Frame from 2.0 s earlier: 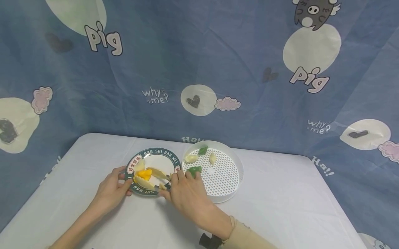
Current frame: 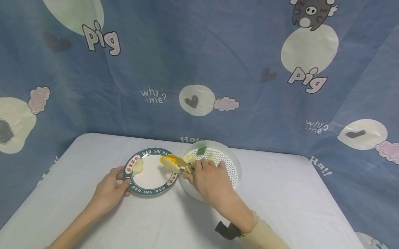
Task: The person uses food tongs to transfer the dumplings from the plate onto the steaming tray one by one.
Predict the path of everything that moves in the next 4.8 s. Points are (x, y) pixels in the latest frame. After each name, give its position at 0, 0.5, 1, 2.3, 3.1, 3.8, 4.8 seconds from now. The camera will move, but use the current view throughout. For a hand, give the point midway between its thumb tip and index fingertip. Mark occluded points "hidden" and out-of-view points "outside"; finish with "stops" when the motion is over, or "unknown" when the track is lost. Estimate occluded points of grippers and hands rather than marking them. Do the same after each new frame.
yellow-tipped food tongs: (185, 167) (200, 162) (212, 163) (219, 161) (200, 165) (181, 171) (156, 172)
orange dumpling: (170, 160) (185, 153) (197, 152) hidden (199, 167) stops
right hand: (186, 175) (199, 169) (211, 167) (218, 167) (198, 170) (182, 174) (157, 174)

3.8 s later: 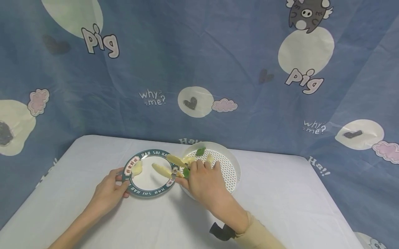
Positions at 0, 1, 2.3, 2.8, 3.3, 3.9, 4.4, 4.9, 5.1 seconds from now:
yellow-tipped food tongs: (180, 172) (155, 173) (163, 170) (180, 165) (187, 164) (202, 163) (214, 164) (220, 165) (221, 165)
pale cream dumpling: (137, 168) (137, 168) (144, 162) (161, 157) (167, 155) (183, 152) (196, 153) (202, 156) (202, 156)
right hand: (181, 175) (156, 176) (163, 172) (179, 170) (185, 169) (199, 166) (213, 168) (219, 171) (220, 171)

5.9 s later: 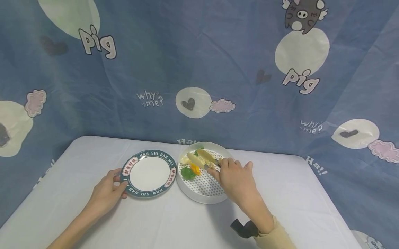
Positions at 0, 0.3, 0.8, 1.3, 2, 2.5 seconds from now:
yellow-tipped food tongs: (213, 165) (192, 168) (174, 174) (171, 182) (170, 188) (169, 193)
right hand: (209, 167) (192, 171) (174, 174) (170, 183) (170, 196) (168, 201)

